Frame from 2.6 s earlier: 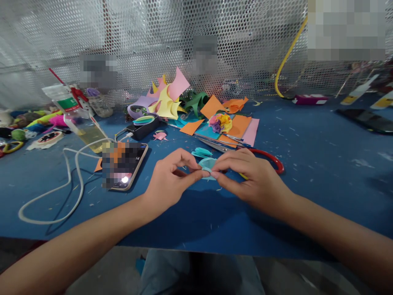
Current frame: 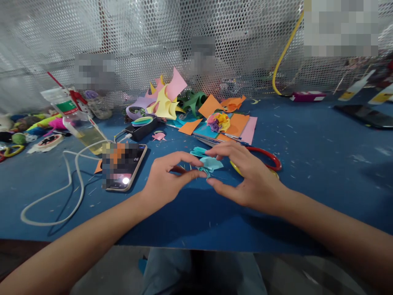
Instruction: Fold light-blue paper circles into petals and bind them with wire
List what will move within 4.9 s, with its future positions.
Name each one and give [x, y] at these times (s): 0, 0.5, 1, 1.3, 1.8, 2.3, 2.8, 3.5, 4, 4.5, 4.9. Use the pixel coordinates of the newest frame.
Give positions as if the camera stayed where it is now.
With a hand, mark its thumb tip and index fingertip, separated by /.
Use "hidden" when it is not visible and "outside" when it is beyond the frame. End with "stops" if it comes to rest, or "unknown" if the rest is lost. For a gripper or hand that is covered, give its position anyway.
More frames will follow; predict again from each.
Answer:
light-blue folded paper petal: [206, 170] [204, 168] [171, 142] [158, 149] stops
light-blue folded paper petal: [212, 163] [212, 163] [212, 163] [212, 163] [213, 170] [208, 171] [205, 164] [212, 176] [198, 172] [203, 187] [200, 179]
left hand: [204, 172]/[201, 168] [201, 166]/[203, 162] [170, 140]/[172, 137] [162, 145]/[168, 142] [206, 166]/[201, 168] [210, 171]/[206, 172] [201, 164]/[201, 160] [207, 183]/[215, 178] [204, 170]/[203, 160] [204, 178]/[205, 176] [200, 159]/[203, 164]
right hand: [211, 177]/[205, 157] [210, 172]/[208, 171] [208, 173]/[204, 166] [214, 162]/[209, 159] [213, 165]/[209, 160] [208, 165]/[207, 153] [210, 164]/[211, 158] [208, 176]/[206, 171] [207, 169]/[203, 159] [207, 182]/[203, 173] [210, 173]/[211, 175]

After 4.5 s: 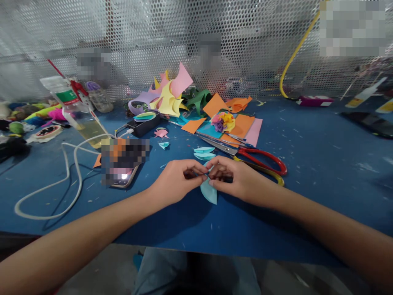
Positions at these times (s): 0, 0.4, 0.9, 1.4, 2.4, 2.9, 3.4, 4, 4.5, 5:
light-blue folded paper petal: [209, 188] [208, 179] [205, 187] [204, 189] [205, 189] [206, 188] [206, 188] [207, 186] [206, 180] [209, 175]
left hand: [207, 178]/[208, 176] [206, 159]/[207, 164] [206, 183]/[204, 184] [202, 181]/[205, 187] [201, 185]/[199, 191] [201, 185]/[200, 191] [201, 185]/[197, 191] [205, 178]/[203, 180] [205, 175]/[206, 176] [206, 174]/[207, 176]
right hand: [210, 183]/[206, 173] [214, 173]/[215, 176] [212, 179]/[205, 181] [209, 181]/[206, 184] [212, 183]/[207, 184] [214, 183]/[209, 183] [216, 181]/[212, 183] [212, 176]/[212, 176] [212, 172]/[208, 174] [214, 171]/[212, 172]

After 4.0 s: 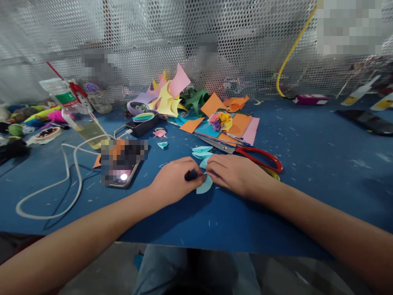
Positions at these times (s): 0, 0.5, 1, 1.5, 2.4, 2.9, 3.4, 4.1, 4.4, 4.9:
light-blue folded paper petal: [204, 184] [203, 177] [205, 173] [204, 172] [209, 175] [208, 176] [208, 176] [209, 177] [209, 176] [210, 180]
left hand: [203, 177]/[201, 179] [203, 174]/[203, 174] [203, 172]/[205, 174] [202, 166]/[201, 167] [208, 174]/[211, 171] [208, 177]/[211, 175] [209, 174]/[212, 173] [210, 181]/[207, 177] [208, 171]/[208, 170] [209, 173]/[210, 171]
right hand: [210, 174]/[210, 174] [209, 171]/[205, 173] [211, 169]/[209, 171] [212, 168]/[213, 167] [212, 170]/[212, 172] [212, 172]/[211, 175] [213, 172]/[212, 174] [211, 175]/[210, 178] [213, 171]/[213, 173] [213, 171]/[215, 176]

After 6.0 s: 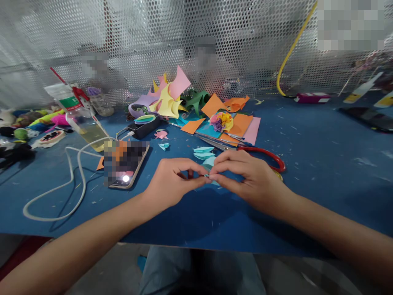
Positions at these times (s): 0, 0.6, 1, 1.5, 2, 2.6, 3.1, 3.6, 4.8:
light-blue folded paper petal: [211, 179] [210, 179] [211, 180] [211, 173] [212, 168] [208, 205] [203, 205] stops
left hand: [210, 179]/[209, 177] [211, 182]/[205, 180] [216, 185]/[205, 179] [211, 175]/[206, 163] [212, 178]/[210, 162] [207, 205]/[210, 186] [201, 203]/[206, 178] [198, 190]/[199, 193] [200, 196]/[200, 199]
right hand: [213, 174]/[212, 179] [214, 180]/[212, 183] [214, 179]/[212, 182] [215, 176]/[212, 164] [215, 171]/[217, 176] [208, 190]/[205, 185] [204, 193]/[199, 191] [205, 193]/[206, 193] [207, 193]/[203, 194]

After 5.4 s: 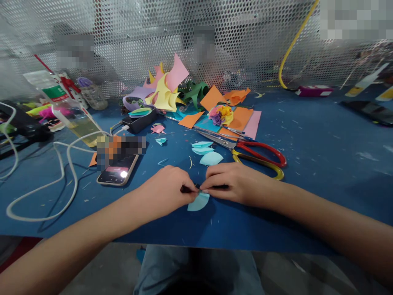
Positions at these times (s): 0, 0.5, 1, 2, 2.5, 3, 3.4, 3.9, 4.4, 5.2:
light-blue folded paper petal: [198, 201] [199, 201] [198, 199] [205, 175] [204, 172] [210, 175] stops
left hand: [196, 193]/[198, 199] [197, 194]/[199, 199] [188, 175]/[188, 175] [201, 174]/[205, 176] [206, 168]/[207, 169] [209, 176]/[211, 173] [209, 176]/[211, 176] [209, 172]/[212, 174] [207, 176]/[208, 177] [211, 174]/[203, 173]
right hand: [208, 190]/[203, 192] [209, 190]/[208, 193] [208, 188]/[207, 190] [209, 173]/[206, 176] [211, 168]/[210, 171] [213, 175]/[212, 180] [215, 177]/[214, 183] [215, 173]/[214, 179] [212, 172]/[210, 180] [214, 175]/[210, 180]

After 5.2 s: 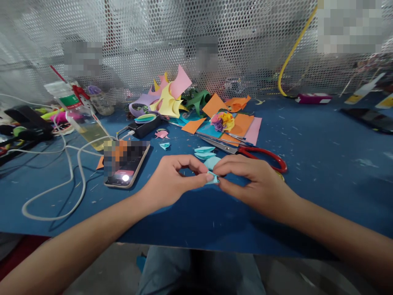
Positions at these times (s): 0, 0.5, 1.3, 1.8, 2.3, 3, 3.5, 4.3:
light-blue folded paper petal: [212, 178] [214, 176] [211, 186] [219, 209] [218, 196] [213, 172] stops
left hand: [213, 177]/[206, 176] [215, 179]/[215, 171] [214, 189]/[211, 184] [222, 220]/[213, 210] [222, 208]/[213, 193] [214, 182]/[207, 172] [210, 177]/[207, 171] [212, 177]/[209, 168]
right hand: [217, 178]/[212, 183] [217, 176]/[215, 181] [216, 182]/[215, 185] [218, 206]/[222, 210] [219, 193]/[221, 196] [217, 180]/[216, 175] [213, 182]/[210, 177] [214, 170]/[214, 175]

